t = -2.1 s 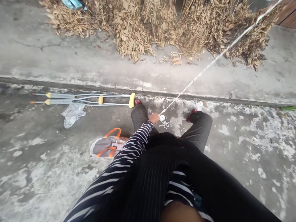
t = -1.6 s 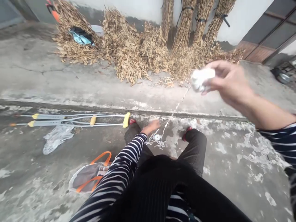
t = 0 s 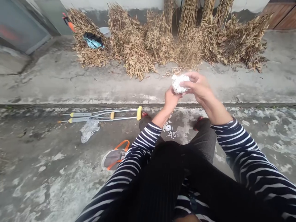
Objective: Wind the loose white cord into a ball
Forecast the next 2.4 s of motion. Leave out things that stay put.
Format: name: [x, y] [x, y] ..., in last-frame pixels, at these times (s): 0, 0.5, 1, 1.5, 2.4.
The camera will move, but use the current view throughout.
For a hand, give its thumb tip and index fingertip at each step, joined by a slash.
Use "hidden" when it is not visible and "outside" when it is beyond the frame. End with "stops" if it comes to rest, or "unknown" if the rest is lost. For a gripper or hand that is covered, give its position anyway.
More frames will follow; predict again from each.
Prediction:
ball of white cord: [180, 84] [185, 75] [186, 82] [186, 84] [179, 106]
left hand: [184, 91]/[182, 85] [181, 81]/[184, 75] [181, 96]/[180, 98] [181, 105]/[179, 109] [178, 102]/[175, 107]
right hand: [178, 85]/[182, 78] [184, 74]/[184, 69] [186, 84]/[187, 77] [183, 90]/[185, 83] [180, 111]/[180, 101]

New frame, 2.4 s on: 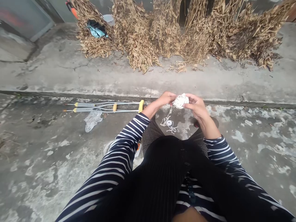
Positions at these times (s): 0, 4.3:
left hand: [181, 97]/[177, 102] [183, 111]/[180, 111]

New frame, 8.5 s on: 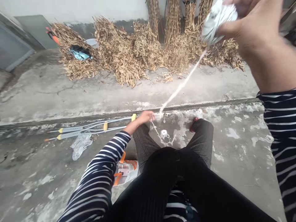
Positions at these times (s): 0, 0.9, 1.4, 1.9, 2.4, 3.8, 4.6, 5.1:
ball of white cord: [218, 22] [178, 85] [180, 106] [187, 104] [186, 105] [184, 94] [183, 95] [178, 110]
left hand: [156, 119]/[158, 119] [178, 94]/[178, 97] [176, 117]/[177, 120] [172, 123]/[173, 126] [172, 114]/[173, 107] [168, 111]/[167, 103] [176, 120]/[175, 124] [172, 111]/[171, 116]
right hand: [208, 37]/[216, 16] [180, 87]/[178, 80] [180, 109]/[180, 101] [185, 107]/[190, 99] [185, 110]/[189, 101] [182, 99]/[186, 89] [181, 100]/[184, 92] [179, 113]/[176, 107]

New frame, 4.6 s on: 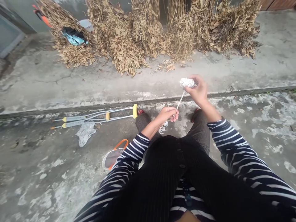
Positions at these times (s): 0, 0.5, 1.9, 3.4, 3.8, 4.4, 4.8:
ball of white cord: [187, 83] [180, 99] [236, 38] [222, 30] [201, 53] [196, 63] [201, 63]
left hand: [179, 110]/[178, 114] [176, 99]/[174, 104] [167, 107]/[168, 109] [178, 111]/[177, 114] [169, 98]/[171, 97] [186, 82]/[184, 85] [184, 91]/[180, 98]
right hand: [185, 88]/[188, 79] [182, 103]/[178, 96] [230, 44]/[230, 37] [214, 44]/[220, 22] [198, 62]/[201, 47] [196, 67]/[197, 56] [202, 68]/[200, 61]

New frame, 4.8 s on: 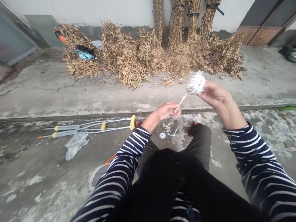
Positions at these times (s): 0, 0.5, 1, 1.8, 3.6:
ball of white cord: [196, 83] [187, 92] [185, 97] [187, 99] [228, 57]
left hand: [182, 106]/[178, 112] [179, 102]/[179, 94] [179, 104]/[182, 104] [181, 117]/[181, 118] [162, 118]/[163, 121]
right hand: [197, 88]/[195, 82] [188, 95]/[187, 87] [186, 100]/[185, 92] [186, 102]/[190, 96] [221, 63]/[239, 46]

